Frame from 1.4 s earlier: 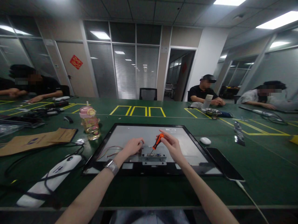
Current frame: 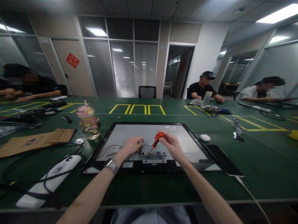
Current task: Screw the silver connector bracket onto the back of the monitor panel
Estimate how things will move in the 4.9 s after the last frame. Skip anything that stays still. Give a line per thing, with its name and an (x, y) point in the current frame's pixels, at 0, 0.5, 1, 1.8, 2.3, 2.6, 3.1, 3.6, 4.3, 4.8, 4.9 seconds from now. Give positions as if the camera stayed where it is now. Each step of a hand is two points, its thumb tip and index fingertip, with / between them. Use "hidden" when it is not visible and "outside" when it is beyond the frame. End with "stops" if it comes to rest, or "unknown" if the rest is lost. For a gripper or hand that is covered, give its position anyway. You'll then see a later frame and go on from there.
left hand: (140, 141)/(143, 142) (140, 142)/(143, 142) (140, 142)/(143, 142) (140, 142)/(143, 142) (140, 141)/(143, 141) (140, 142)/(143, 141) (136, 142)/(138, 141) (139, 140)/(140, 141) (143, 155)/(146, 145) unknown

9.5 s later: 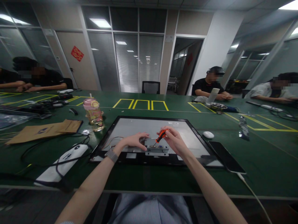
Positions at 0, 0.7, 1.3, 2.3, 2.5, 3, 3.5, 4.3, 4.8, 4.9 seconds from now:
right hand: (167, 132)/(163, 130) (166, 131)/(161, 125) (166, 131)/(161, 124) (166, 131)/(164, 128) (167, 131)/(162, 127) (166, 131)/(162, 127) (165, 132)/(161, 128) (166, 130)/(162, 128) (165, 131)/(161, 124) (163, 132)/(161, 124)

